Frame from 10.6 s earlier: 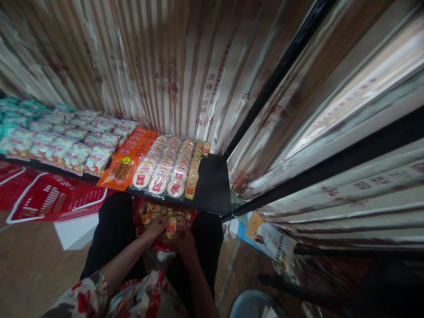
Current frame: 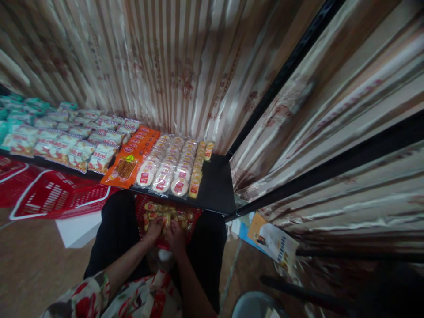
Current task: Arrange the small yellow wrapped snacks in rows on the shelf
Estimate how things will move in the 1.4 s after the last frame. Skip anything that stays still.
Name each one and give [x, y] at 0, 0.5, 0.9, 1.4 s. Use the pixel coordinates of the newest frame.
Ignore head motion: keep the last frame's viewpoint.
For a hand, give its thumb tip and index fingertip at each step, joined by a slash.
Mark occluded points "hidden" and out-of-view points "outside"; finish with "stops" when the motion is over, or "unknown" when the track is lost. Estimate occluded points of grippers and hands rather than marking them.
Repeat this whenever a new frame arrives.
small yellow wrapped snack: [166, 221] [183, 218] [199, 214] [214, 196]
left hand: [163, 221]/[166, 220] [179, 219]/[182, 216] [194, 215]/[199, 211] [208, 203]/[211, 195]
right hand: [168, 224]/[167, 221] [184, 226]/[184, 218] [200, 222]/[199, 216] [215, 204]/[216, 198]

